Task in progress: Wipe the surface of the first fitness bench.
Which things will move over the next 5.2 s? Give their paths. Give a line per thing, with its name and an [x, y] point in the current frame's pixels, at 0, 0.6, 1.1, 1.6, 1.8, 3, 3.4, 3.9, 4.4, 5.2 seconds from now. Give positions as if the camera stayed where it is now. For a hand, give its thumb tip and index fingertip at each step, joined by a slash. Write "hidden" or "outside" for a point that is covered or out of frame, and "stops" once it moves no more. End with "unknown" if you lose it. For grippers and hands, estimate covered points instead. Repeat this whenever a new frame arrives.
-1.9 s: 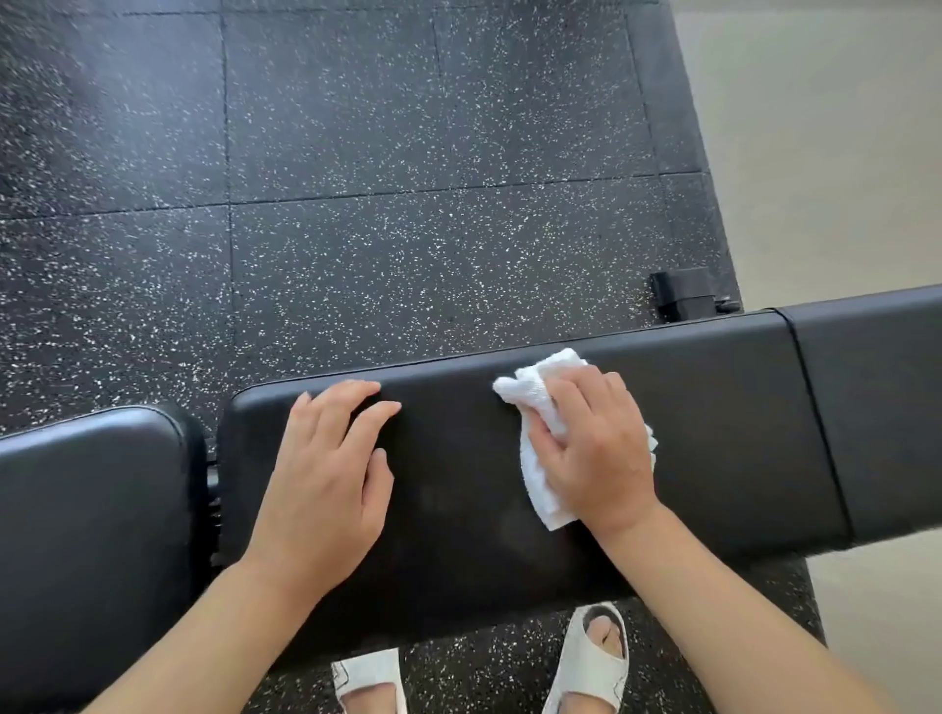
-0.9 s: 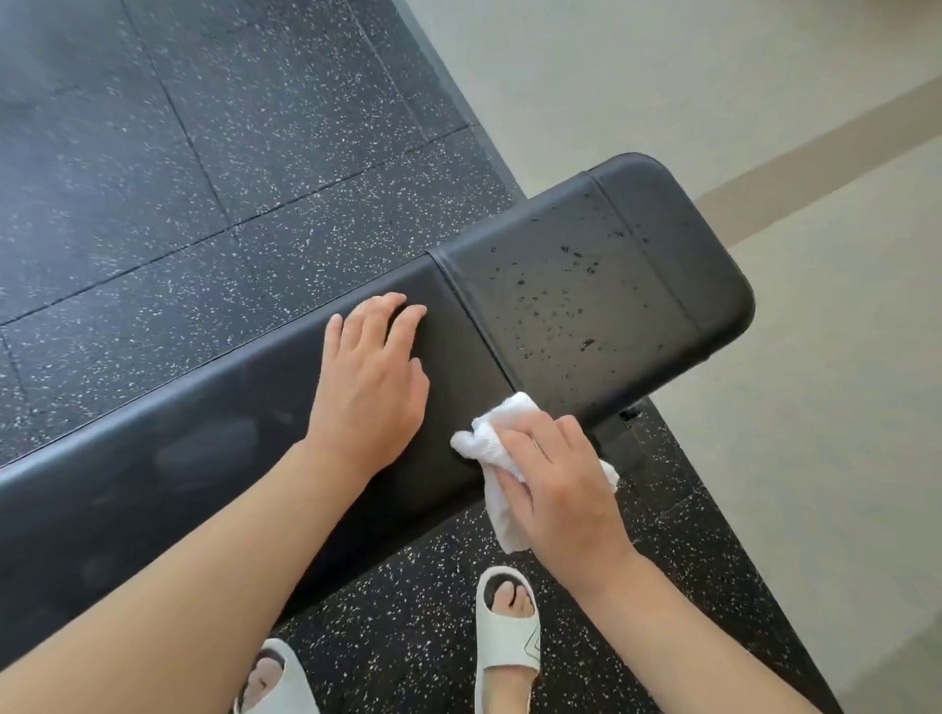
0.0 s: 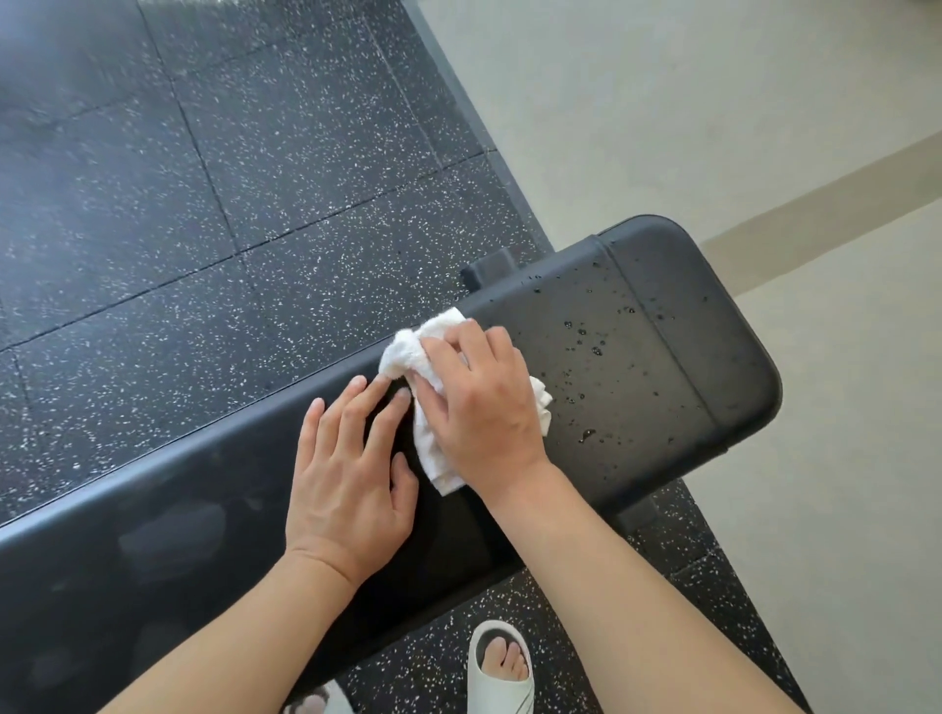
white cleaning cloth: [445, 390] [446, 375] [500, 479] [458, 420] [492, 503] [459, 350] [484, 427] [492, 420] [555, 536] [585, 443]
right hand: [422, 364]/[435, 351] [433, 351]/[438, 338] [496, 465]/[499, 437] [452, 397]/[457, 394] [486, 484]/[487, 460] [456, 328]/[453, 324] [481, 406]/[475, 383] [489, 401]/[485, 391] [554, 529]/[543, 490] [585, 425]/[570, 392]

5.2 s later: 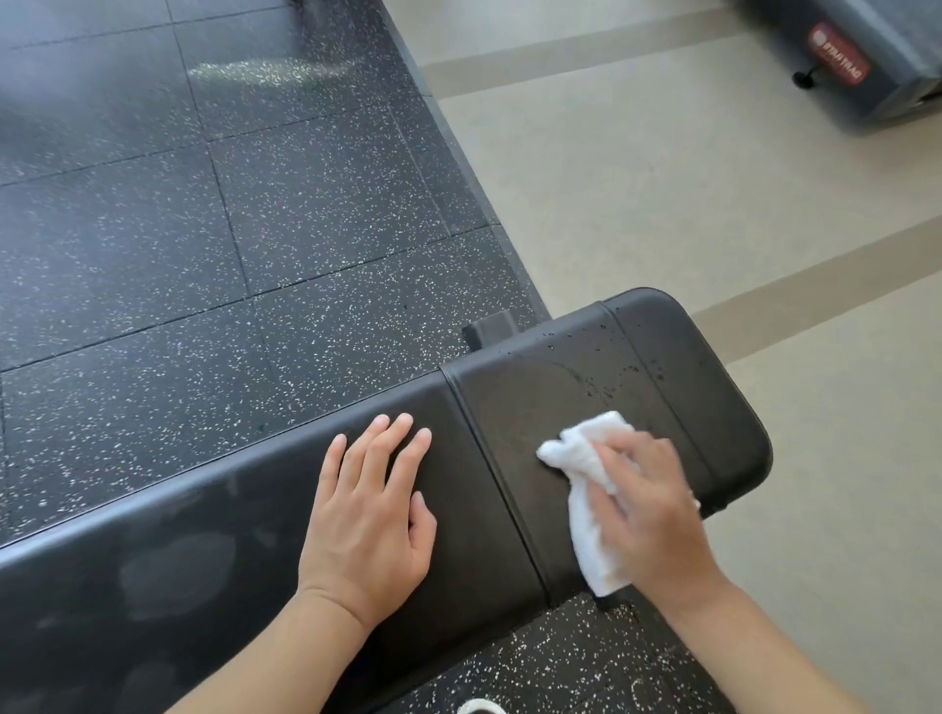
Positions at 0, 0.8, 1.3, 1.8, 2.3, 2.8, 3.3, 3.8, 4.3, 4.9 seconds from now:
white cleaning cloth: [596, 489] [576, 366] [566, 496] [499, 396] [656, 497] [573, 336] [596, 396] [532, 347] [502, 354] [520, 340]
left hand: [413, 494]/[418, 436] [413, 497]/[418, 437] [412, 497]/[416, 437] [415, 497]/[417, 438] [491, 444]/[506, 402] [505, 436]/[510, 392] [503, 439]/[516, 391] [505, 440]/[521, 396] [397, 433]/[409, 404] [397, 418]/[410, 391]
right hand: [596, 471]/[581, 440] [584, 353]/[579, 346] [571, 484]/[556, 451] [501, 381]/[497, 373] [658, 491]/[651, 463] [576, 310]/[572, 310] [595, 383]/[586, 363] [514, 315]/[533, 334] [485, 320]/[507, 338] [506, 305]/[529, 325]

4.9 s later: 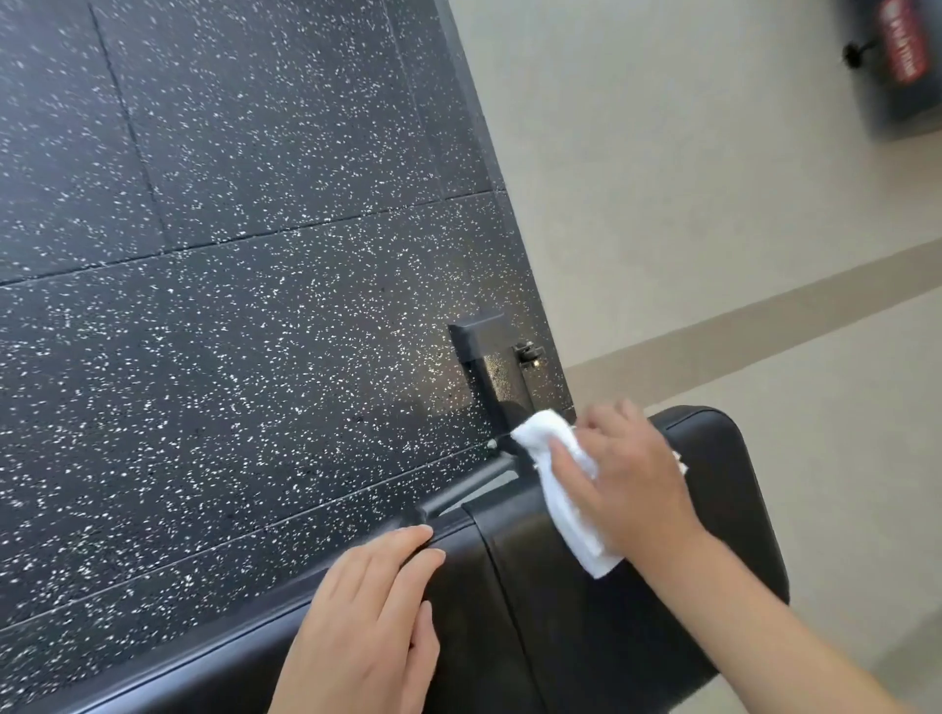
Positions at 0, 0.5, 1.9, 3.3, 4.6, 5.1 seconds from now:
white cleaning cloth: [571, 483] [462, 538] outside outside outside outside
left hand: [421, 602]/[437, 556] [422, 610]/[431, 566] [629, 642]/[655, 602] [634, 649]/[660, 608] outside outside
right hand: [559, 434]/[580, 456] [432, 485]/[467, 518] outside outside outside outside

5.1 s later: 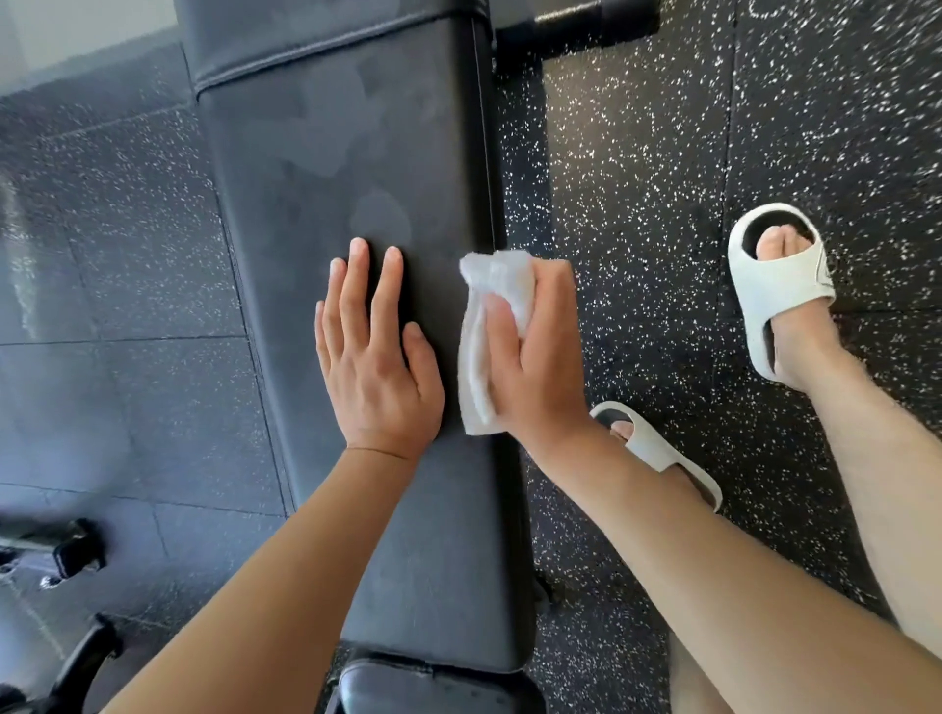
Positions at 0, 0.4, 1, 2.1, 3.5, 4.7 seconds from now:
white cleaning cloth: [492, 331] [444, 247] [306, 196] [262, 329] outside outside
left hand: [400, 325]/[382, 258] [402, 327]/[382, 257] [413, 332]/[387, 260] [376, 427]/[340, 382] [250, 74]/[206, 44] [228, 28]/[212, 33]
right hand: [499, 295]/[499, 270] [432, 225]/[429, 216] [293, 194]/[275, 207] [220, 342]/[256, 317] outside outside

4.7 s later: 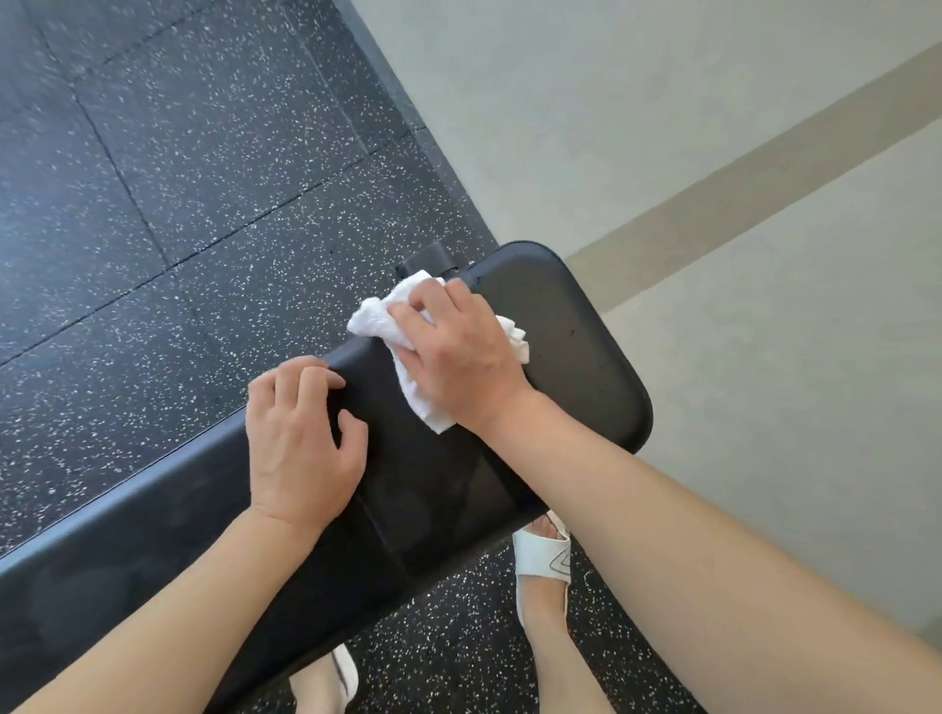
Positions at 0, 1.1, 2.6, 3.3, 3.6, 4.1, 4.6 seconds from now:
white cleaning cloth: [422, 342] [499, 282] [487, 271] [486, 251] [490, 262] [514, 261] [534, 273]
left hand: [337, 414]/[335, 386] [446, 341]/[456, 315] [446, 346]/[461, 302] stops
right hand: [403, 330]/[409, 314] [504, 264]/[502, 261] [452, 247]/[483, 259] [468, 232]/[451, 209] [464, 225]/[460, 247] [490, 225]/[494, 227] [527, 248]/[526, 242]

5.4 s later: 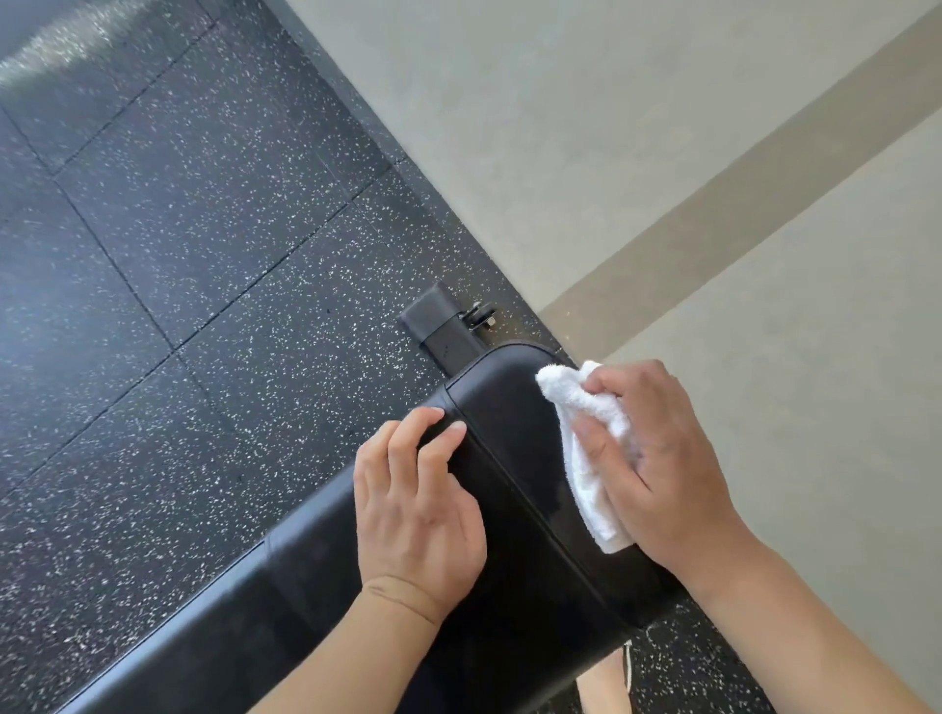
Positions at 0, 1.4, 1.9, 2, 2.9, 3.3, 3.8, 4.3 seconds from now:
white cleaning cloth: [589, 445] [574, 419] [636, 489] [642, 494] [650, 590] [587, 648] [570, 644] [567, 476]
left hand: [440, 480]/[451, 428] [439, 478]/[445, 425] [446, 480]/[449, 429] [461, 480]/[453, 432] [472, 480]/[448, 428] [467, 478]/[444, 426] [470, 481]/[449, 429] [450, 477]/[445, 430]
right hand: [587, 415]/[585, 388] [589, 389]/[589, 368] [664, 454]/[653, 435] [679, 473]/[671, 456] [695, 590]/[697, 579] [616, 648]/[642, 622] [567, 640]/[572, 611] [563, 452]/[542, 447]

